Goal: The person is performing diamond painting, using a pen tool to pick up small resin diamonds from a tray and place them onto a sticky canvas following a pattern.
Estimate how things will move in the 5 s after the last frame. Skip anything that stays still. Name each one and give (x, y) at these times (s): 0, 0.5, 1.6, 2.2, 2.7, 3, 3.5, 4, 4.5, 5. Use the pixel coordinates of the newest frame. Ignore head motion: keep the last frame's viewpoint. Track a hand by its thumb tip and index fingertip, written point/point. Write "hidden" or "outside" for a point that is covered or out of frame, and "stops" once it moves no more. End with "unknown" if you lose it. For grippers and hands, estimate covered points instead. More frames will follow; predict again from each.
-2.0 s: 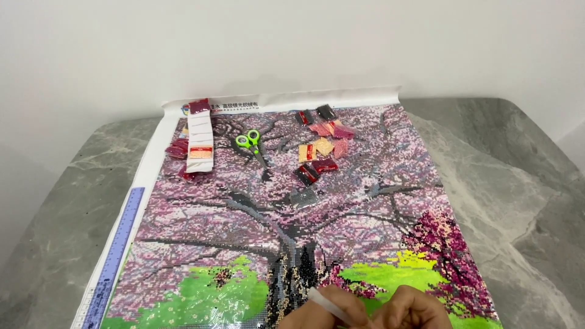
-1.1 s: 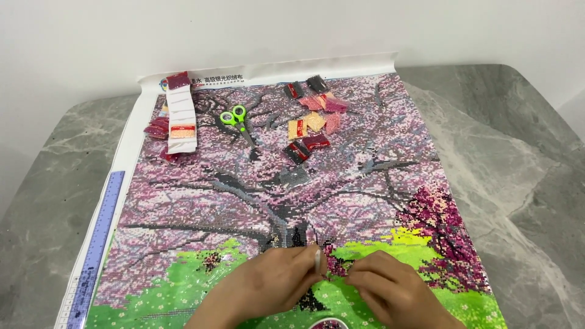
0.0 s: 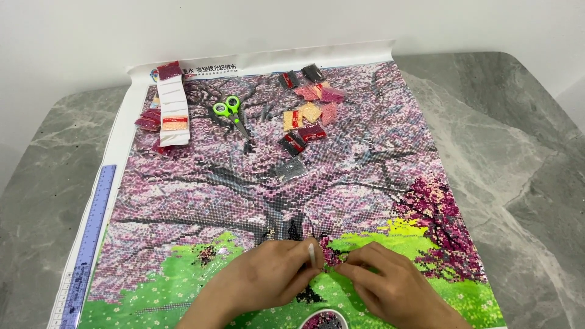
translucent white applicator pen: (313, 256) (314, 257) (315, 259) (312, 258) (299, 245) (295, 248) (292, 286) (290, 282) (290, 274) (299, 245)
left hand: (319, 269)/(314, 268) (320, 271)/(313, 268) (320, 273)/(315, 272) (320, 272)/(315, 270) (306, 260)/(309, 255) (309, 265)/(310, 259) (306, 282)/(306, 282) (301, 281)/(304, 281) (306, 276)/(302, 274) (313, 250)/(313, 246)
right hand: (351, 273)/(339, 267) (351, 274)/(339, 268) (351, 276)/(339, 267) (350, 275)/(339, 267) (342, 288)/(316, 282) (340, 285)/(314, 282) (384, 298)/(365, 257) (384, 300)/(365, 260) (386, 299)/(366, 259) (425, 255)/(412, 215)

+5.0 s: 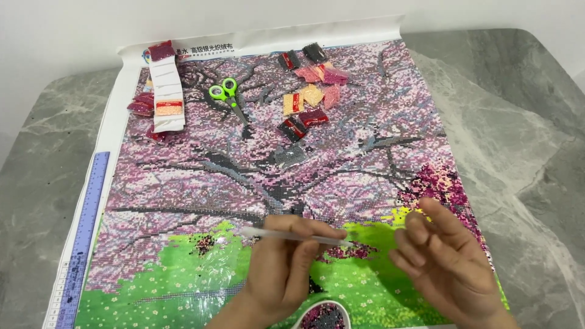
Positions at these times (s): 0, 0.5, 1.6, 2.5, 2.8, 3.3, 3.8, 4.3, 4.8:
translucent white applicator pen: (296, 237) (323, 230) (342, 242) (324, 229) (324, 228) stops
left hand: (311, 241)/(311, 237) (335, 239)/(337, 232) (349, 245)/(353, 233) (333, 234)/(336, 229) (333, 232)/(337, 226) stops
right hand: (431, 247)/(419, 205) (449, 220)/(454, 200) (404, 224)/(395, 227) (384, 253)/(359, 245) (388, 255)/(359, 245) (395, 255)/(362, 244) (387, 255)/(365, 243) (395, 248)/(371, 233) (393, 241)/(373, 224)

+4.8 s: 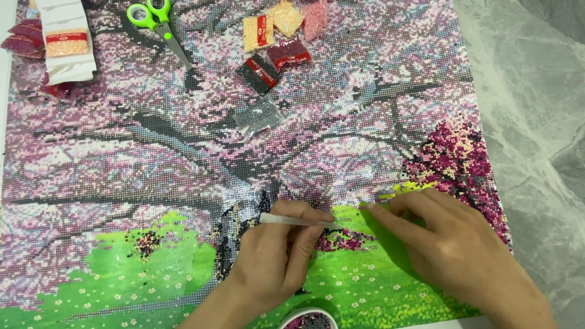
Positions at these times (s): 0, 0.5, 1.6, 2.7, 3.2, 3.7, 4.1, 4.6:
translucent white applicator pen: (300, 221) (300, 222) (258, 283) (302, 243) (320, 227) (329, 232) stops
left hand: (313, 230)/(317, 220) (312, 230)/(318, 219) (282, 288)/(275, 278) (317, 250)/(320, 238) (334, 237)/(337, 222) (341, 241)/(341, 223) stops
right hand: (393, 231)/(369, 212) (394, 234)/(357, 216) (396, 286)/(358, 241) (445, 192)/(431, 173) (428, 220)/(389, 216) (396, 228)/(373, 227) (382, 233)/(363, 233) (377, 232)/(362, 232)

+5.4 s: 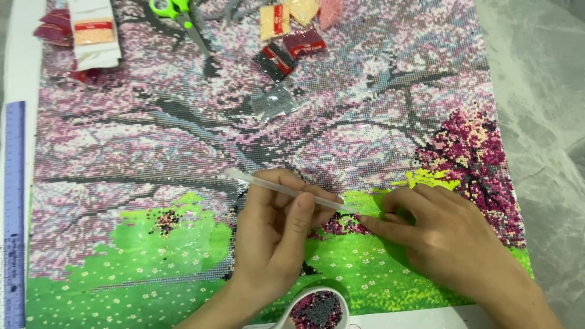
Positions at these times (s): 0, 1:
translucent white applicator pen: (292, 193) (193, 302)
right hand: (390, 225)/(364, 221) (389, 210)/(387, 183)

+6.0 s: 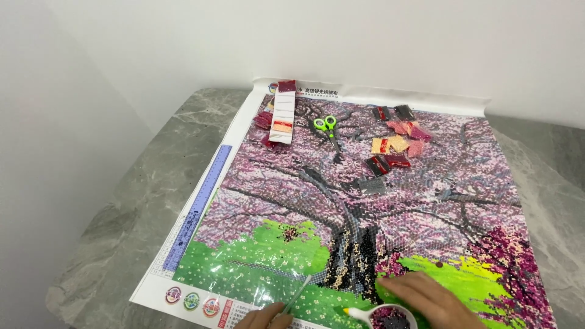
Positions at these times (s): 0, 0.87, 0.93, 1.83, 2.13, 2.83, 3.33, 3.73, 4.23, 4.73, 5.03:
translucent white applicator pen: (295, 297) (296, 297) (305, 287) (386, 203) (391, 206) (386, 202) (369, 180) (365, 171) (365, 167) (366, 165) (363, 162)
right hand: outside/(381, 276) (437, 264)/(438, 257) (441, 260)/(439, 253) (443, 240)/(470, 225) (446, 241)/(474, 226) (440, 234)/(464, 218) (413, 196)/(431, 192) (388, 184)/(390, 173) (387, 183)/(387, 169) (392, 177)/(390, 166) (393, 183)/(394, 163)

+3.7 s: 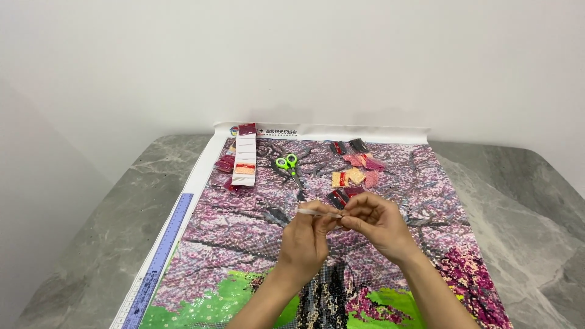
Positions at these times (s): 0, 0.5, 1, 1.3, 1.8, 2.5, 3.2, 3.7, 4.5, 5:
translucent white applicator pen: (319, 214) (319, 210) (318, 209) (314, 208) (316, 206) (283, 237) outside outside (190, 258) (228, 278)
left hand: (328, 217)/(331, 212) (328, 215)/(331, 211) (328, 213)/(333, 212) (326, 212)/(327, 209) (325, 209)/(327, 207) (293, 250)/(297, 243) outside outside (201, 255)/(216, 256) (242, 285)/(238, 277)
right hand: (345, 222)/(345, 211) (343, 222)/(342, 208) (346, 216)/(344, 205) (347, 222)/(346, 203) (346, 227)/(345, 205) (377, 266)/(379, 262) outside/(356, 324) outside outside outside

